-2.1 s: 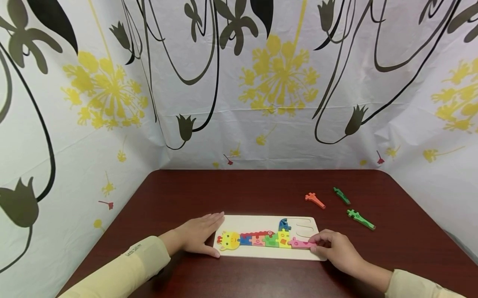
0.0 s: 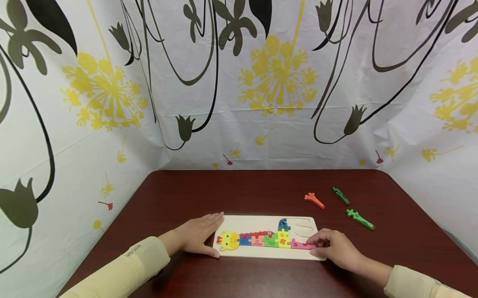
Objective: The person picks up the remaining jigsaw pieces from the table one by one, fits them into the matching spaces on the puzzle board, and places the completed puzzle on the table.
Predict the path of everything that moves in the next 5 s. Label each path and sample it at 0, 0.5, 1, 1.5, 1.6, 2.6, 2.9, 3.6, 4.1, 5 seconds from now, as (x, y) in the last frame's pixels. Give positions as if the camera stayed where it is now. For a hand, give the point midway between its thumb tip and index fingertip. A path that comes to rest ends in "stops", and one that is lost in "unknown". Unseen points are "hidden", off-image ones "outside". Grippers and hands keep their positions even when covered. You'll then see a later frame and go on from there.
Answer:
right hand: (313, 249) (313, 246) (318, 237) (325, 226) (326, 223) (355, 212) (362, 213) (374, 214) (375, 218) (373, 222)

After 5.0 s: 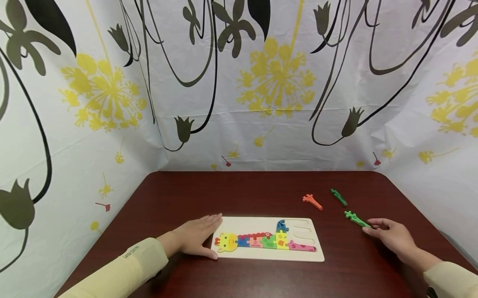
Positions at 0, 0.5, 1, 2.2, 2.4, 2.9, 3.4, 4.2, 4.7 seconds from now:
light green giraffe leg puzzle piece: (357, 220) (357, 221) (357, 220) (357, 219) (357, 218) (347, 216) (338, 214) (324, 217) (317, 219)
right hand: (370, 224) (367, 223) (366, 223) (367, 222) (366, 221) (357, 219) (348, 218) (335, 220) (326, 222)

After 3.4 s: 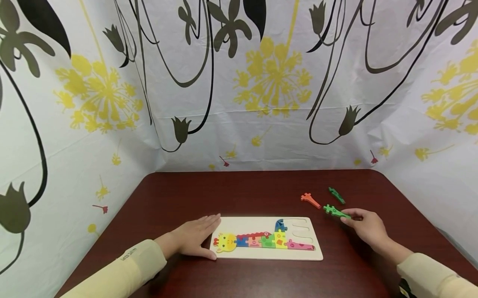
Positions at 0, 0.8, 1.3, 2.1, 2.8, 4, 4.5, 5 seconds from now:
light green giraffe leg puzzle piece: (336, 213) (322, 215) (315, 218) (305, 225) (300, 232) (297, 236) stops
right hand: (346, 216) (333, 218) (324, 220) (315, 228) (309, 234) (305, 238) stops

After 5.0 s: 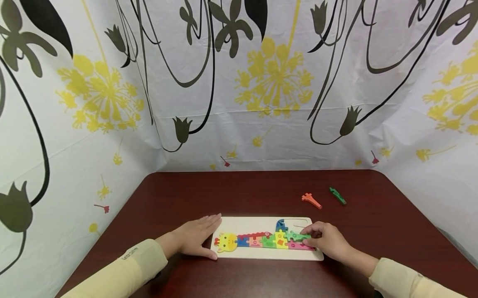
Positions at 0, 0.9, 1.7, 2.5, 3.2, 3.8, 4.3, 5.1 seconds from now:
right hand: (306, 240) (307, 240) (306, 241) (306, 239) (308, 228) (317, 211) (323, 202) (324, 202)

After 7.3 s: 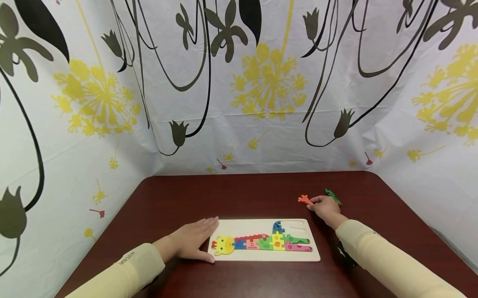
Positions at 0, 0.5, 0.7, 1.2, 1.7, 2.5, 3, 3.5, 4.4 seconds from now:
orange giraffe leg puzzle piece: (307, 201) (307, 200) (307, 200) (305, 199) (302, 201) (296, 206) (294, 214) (293, 218) (293, 224)
right hand: (314, 205) (314, 204) (314, 203) (312, 203) (309, 204) (303, 208) (300, 215) (299, 220) (298, 226)

